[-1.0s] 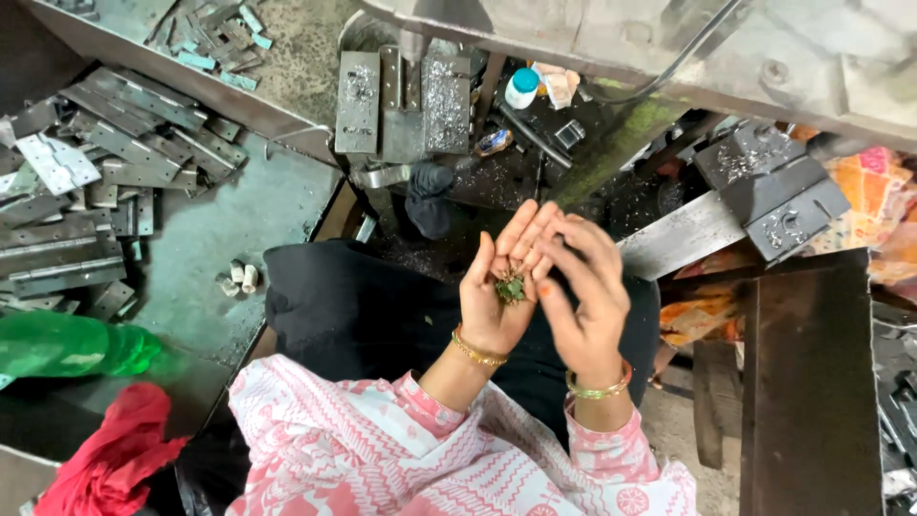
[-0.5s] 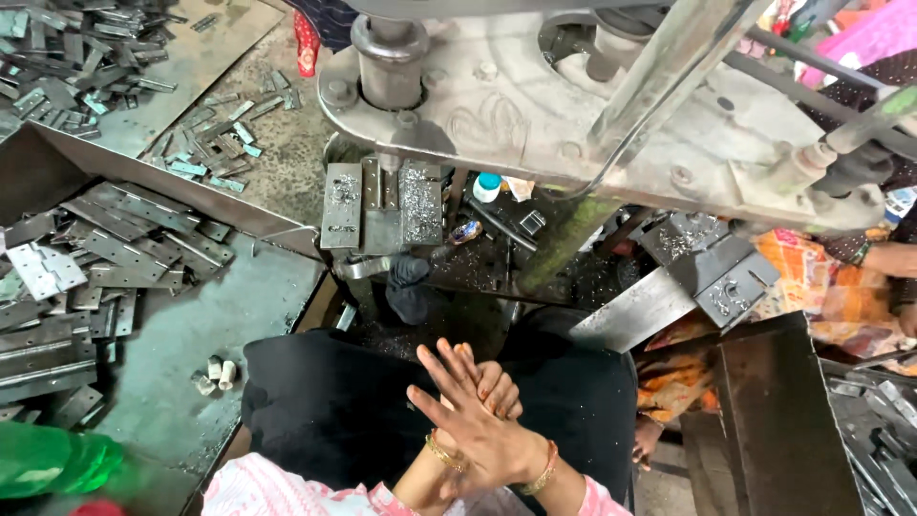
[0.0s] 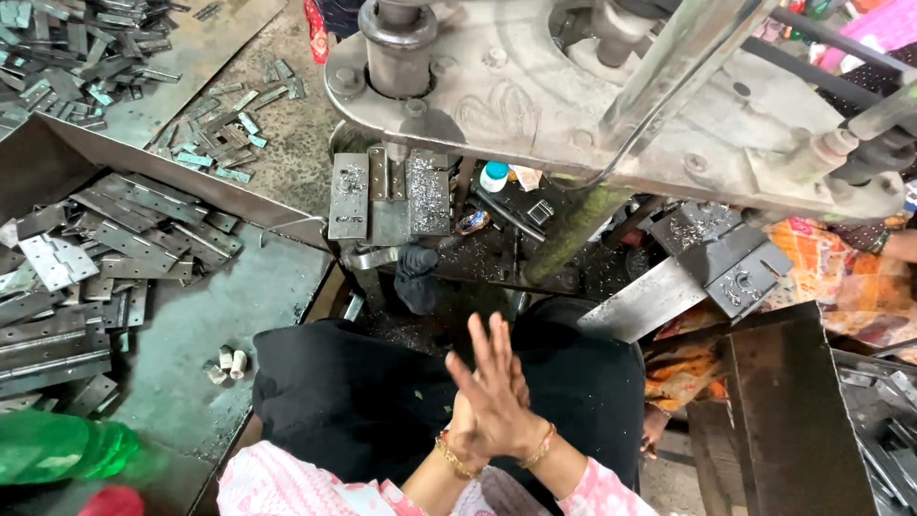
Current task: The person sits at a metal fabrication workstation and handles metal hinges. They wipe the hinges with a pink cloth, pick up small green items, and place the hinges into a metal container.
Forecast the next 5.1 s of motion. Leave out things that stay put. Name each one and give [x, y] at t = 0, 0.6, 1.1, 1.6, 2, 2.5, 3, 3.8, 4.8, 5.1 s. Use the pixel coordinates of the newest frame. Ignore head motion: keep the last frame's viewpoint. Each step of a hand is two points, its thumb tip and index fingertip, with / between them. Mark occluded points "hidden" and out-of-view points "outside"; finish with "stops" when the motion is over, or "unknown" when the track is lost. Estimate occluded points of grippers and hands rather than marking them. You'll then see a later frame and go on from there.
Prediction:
small bunch of green leaf bits: hidden hidden hidden hidden [500, 381] [498, 375] [519, 390] [527, 395] hidden hidden
left hand: [479, 354]/[500, 334] [466, 346]/[489, 387] [469, 359]/[483, 408] [477, 369]/[505, 379] [487, 340]/[509, 339] [470, 328]/[511, 348] [494, 342]/[551, 386] [412, 337]/[474, 352] [395, 300]/[431, 322] [534, 303]/[535, 293]
right hand: [454, 443]/[447, 354] [471, 404]/[479, 328] [452, 486]/[439, 394] [522, 394]/[521, 316] [539, 356]/[551, 292] [583, 349]/[535, 316] [577, 355]/[516, 324] [575, 353]/[525, 318] [709, 366]/[624, 299] [552, 313]/[571, 271]

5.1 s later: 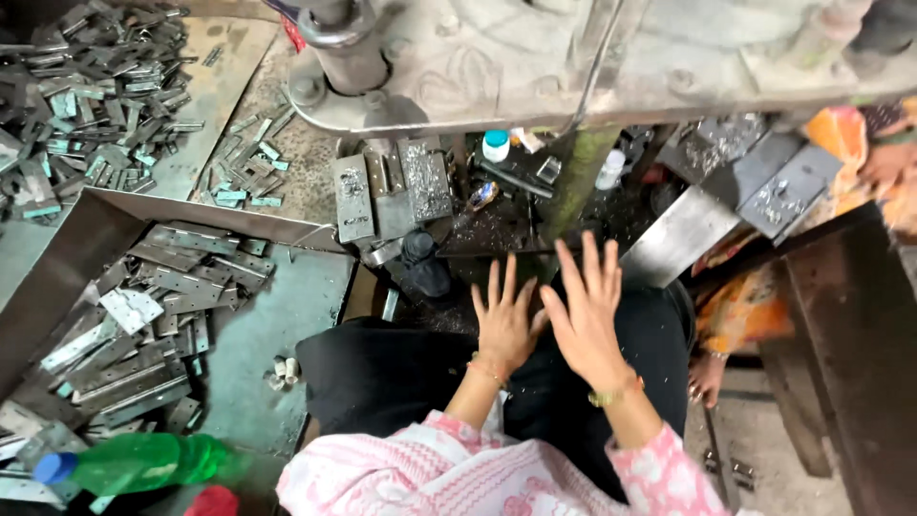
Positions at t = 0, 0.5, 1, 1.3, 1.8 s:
left hand: [532, 285]/[535, 274] [470, 302]/[497, 288] [411, 366]/[414, 347] [412, 457]/[409, 430] [441, 395]/[449, 383]
right hand: [542, 294]/[554, 247] [508, 334]/[504, 293] [581, 360]/[575, 328] [626, 468]/[615, 432] [580, 457]/[574, 434]

